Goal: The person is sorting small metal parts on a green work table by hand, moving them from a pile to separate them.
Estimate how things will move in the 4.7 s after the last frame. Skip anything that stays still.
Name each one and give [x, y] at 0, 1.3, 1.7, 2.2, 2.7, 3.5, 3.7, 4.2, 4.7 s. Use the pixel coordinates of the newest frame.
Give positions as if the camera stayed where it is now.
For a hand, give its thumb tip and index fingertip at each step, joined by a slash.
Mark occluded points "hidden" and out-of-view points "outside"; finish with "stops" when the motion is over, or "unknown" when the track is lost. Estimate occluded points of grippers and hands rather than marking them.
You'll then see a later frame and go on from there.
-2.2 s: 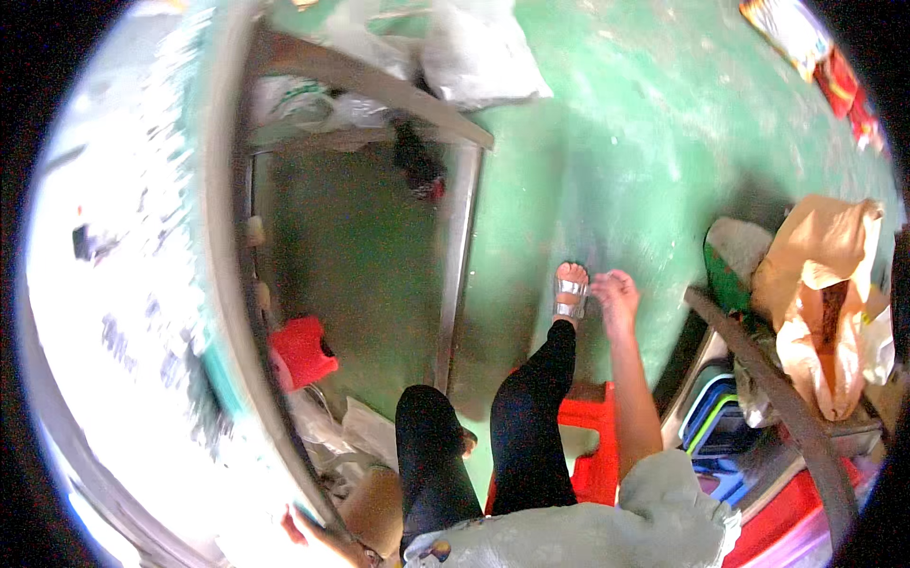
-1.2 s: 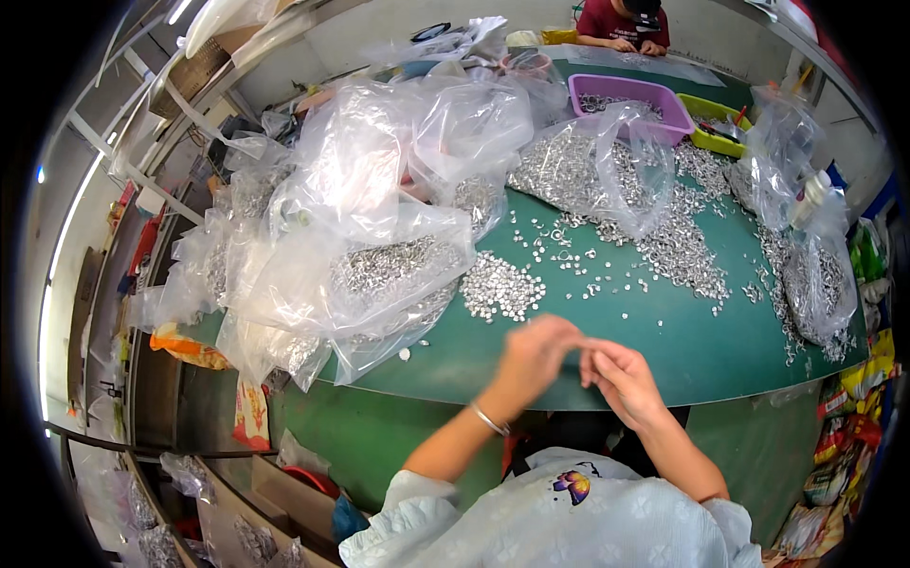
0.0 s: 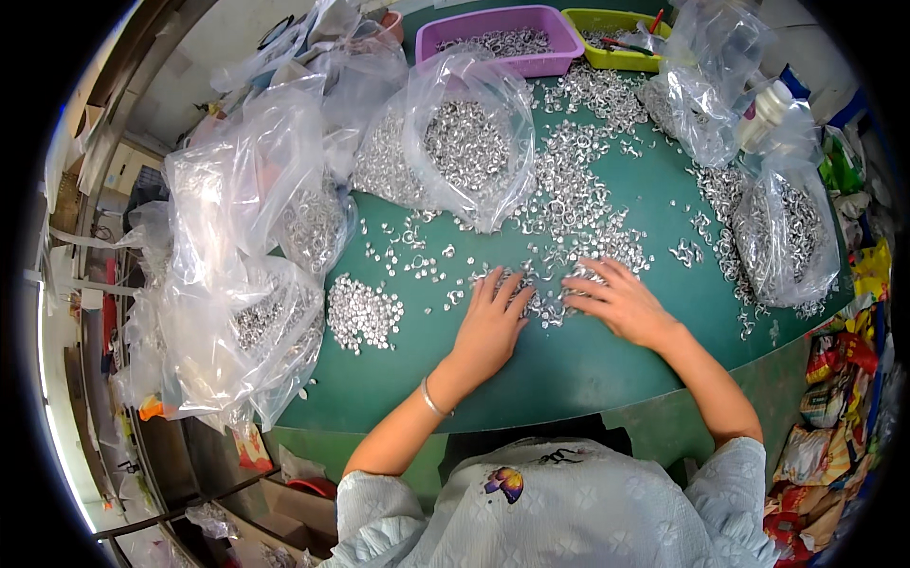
small curved metal part: hidden [519, 332] [519, 332] [518, 335] [541, 332] hidden hidden hidden hidden
left hand: [521, 319]/[528, 289] [479, 337]/[492, 304] [502, 345]/[503, 317] [517, 341]/[519, 327] [532, 329]/[540, 318] [663, 283]/[658, 242] [643, 295]/[645, 259] [639, 289]/[637, 252] [563, 158]/[553, 132]
right hand: [597, 309]/[570, 300] [551, 332]/[544, 315] [540, 340]/[535, 326] [611, 326]/[608, 312] [574, 324]/[577, 319] [691, 240]/[702, 234] [667, 242]/[677, 238] [668, 211]/[677, 212] [584, 134]/[587, 123]

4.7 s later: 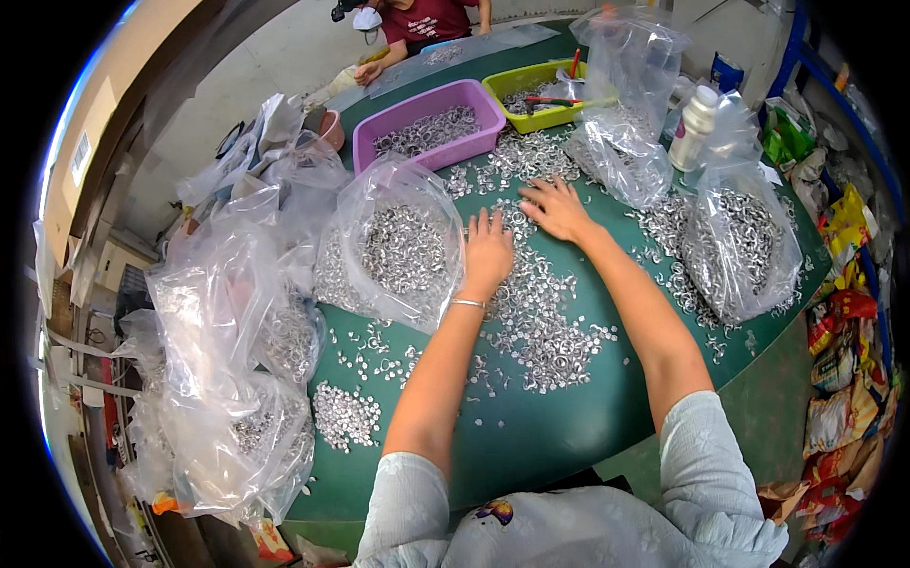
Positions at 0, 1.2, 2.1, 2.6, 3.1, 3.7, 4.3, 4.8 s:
pile of small silver metal parts: [533, 298] [508, 329] [520, 329] [519, 335] [508, 342] [495, 344] stops
left hand: [508, 234]/[494, 211] [476, 402]/[474, 372] [554, 316]/[543, 278] [500, 372]/[514, 341] [520, 397]/[527, 362] [522, 417]/[525, 383] [495, 429]/[494, 402] [494, 449]/[489, 432]
right hand: [523, 206]/[526, 192] [562, 352]/[558, 338] [630, 273]/[631, 252] [563, 389]/[545, 364] [567, 336]/[560, 308] [556, 342]/[546, 315] [528, 412]/[507, 394] [518, 423]/[509, 409]

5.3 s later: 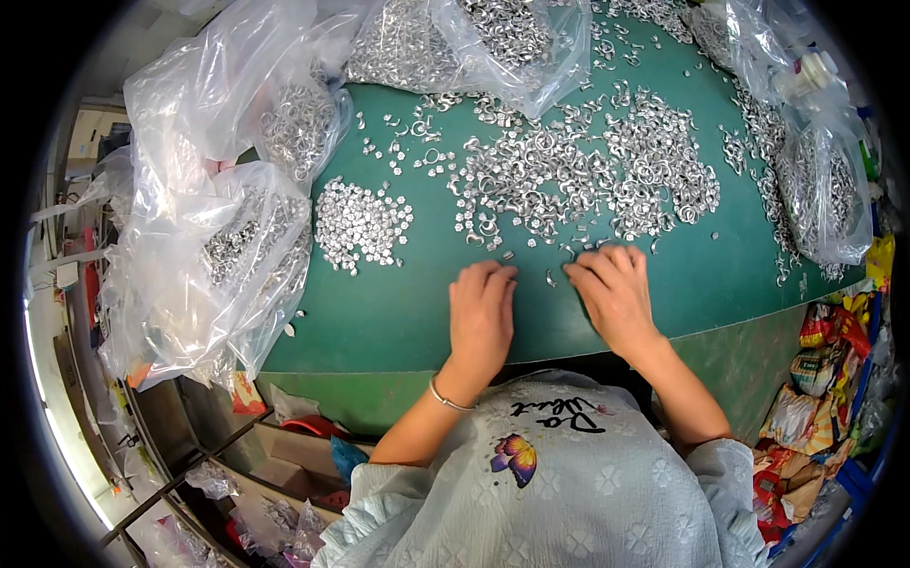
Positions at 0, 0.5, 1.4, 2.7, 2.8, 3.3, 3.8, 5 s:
left hand: [510, 288]/[511, 267] [545, 315]/[546, 279] [526, 315]/[524, 296] [534, 316]/[535, 268] [528, 324]/[531, 285] [480, 312]/[476, 295] [574, 289]/[577, 257] [569, 316]/[580, 296]
right hand: [575, 287]/[569, 269] [565, 295]/[560, 276] [578, 251]/[581, 234] [549, 313]/[546, 287] [557, 302]/[561, 272] [563, 293]/[562, 265] [652, 268]/[654, 251] [620, 262]/[634, 254]

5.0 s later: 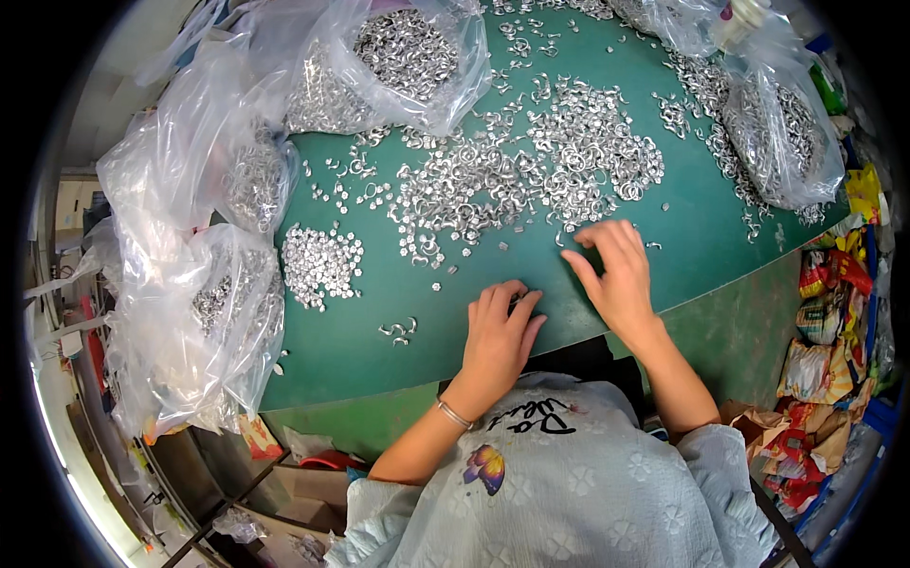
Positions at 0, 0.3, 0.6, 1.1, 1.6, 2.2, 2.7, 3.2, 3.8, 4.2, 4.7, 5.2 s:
left hand: [529, 316]/[535, 296] [446, 328]/[455, 309] [478, 301]/[482, 269] [541, 266]/[550, 242] [547, 286]/[541, 255] [538, 289]/[536, 266] [541, 272]/[551, 255] [477, 309]/[478, 290] [533, 289]/[529, 256] [501, 273]/[504, 259] [483, 280]/[486, 265] [554, 254]/[558, 225]
right hand: [570, 254]/[583, 244] [604, 259]/[610, 255] [574, 242]/[570, 221] [589, 263]/[585, 243] [585, 258]/[580, 235] [579, 265]/[578, 246] [599, 285]/[601, 278] [582, 237]/[594, 193] [601, 232]/[602, 209] [612, 237]/[617, 232] [600, 235]/[607, 222] [608, 215]/[615, 206]

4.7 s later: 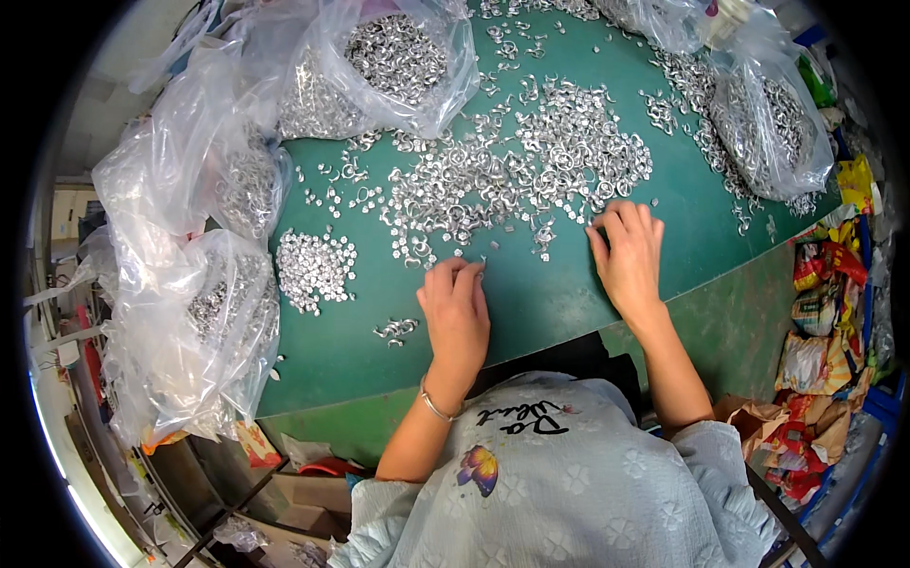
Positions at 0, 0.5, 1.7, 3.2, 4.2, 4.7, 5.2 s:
left hand: [476, 280]/[478, 265] [545, 252]/[549, 223] [516, 267]/[514, 239] [567, 271]/[580, 238] [608, 243]/[620, 222] [487, 309]/[492, 291] [426, 325]/[417, 304]
right hand: [591, 233]/[597, 219] [599, 212]/[605, 203] [562, 246]/[570, 234] [580, 232]/[565, 244] [677, 216]/[684, 218] [550, 215]/[549, 200] [565, 213]/[560, 201]

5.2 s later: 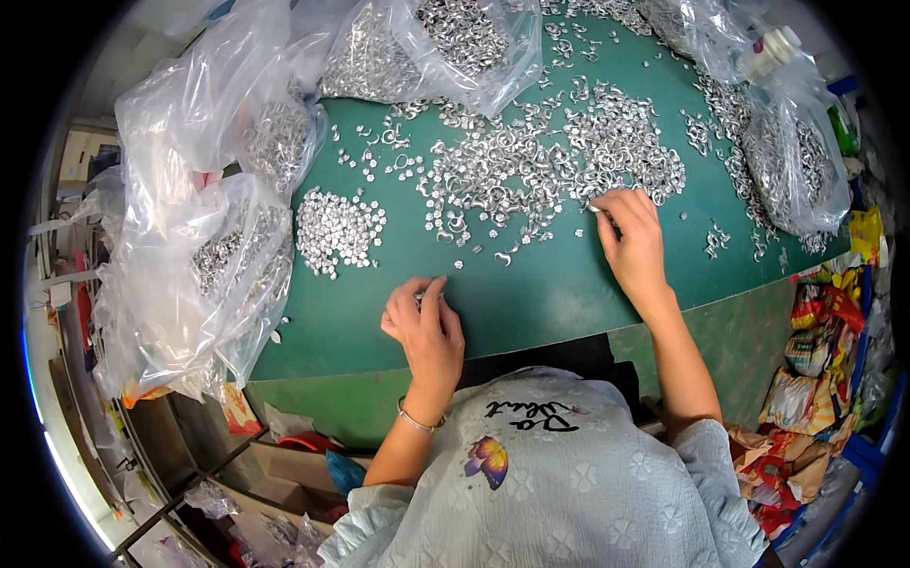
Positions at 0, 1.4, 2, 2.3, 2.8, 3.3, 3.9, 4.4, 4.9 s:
small curved metal part: hidden [701, 240] [673, 253] [507, 279] [445, 290] hidden hidden hidden hidden
left hand: [445, 304]/[440, 282] [480, 293]/[474, 268] [478, 294]/[475, 269] [474, 298]/[470, 276] [455, 306]/[454, 293] [469, 303]/[468, 292] [520, 273]/[514, 241] [524, 256]/[526, 227] [555, 254]/[555, 239]
right hand: [598, 213]/[596, 201] [706, 237]/[706, 231] [678, 254]/[667, 252] [514, 290]/[517, 286] [528, 273]/[526, 262] [545, 247]/[543, 232] [575, 241]/[575, 227] [589, 224]/[589, 203] [574, 226]/[566, 213]

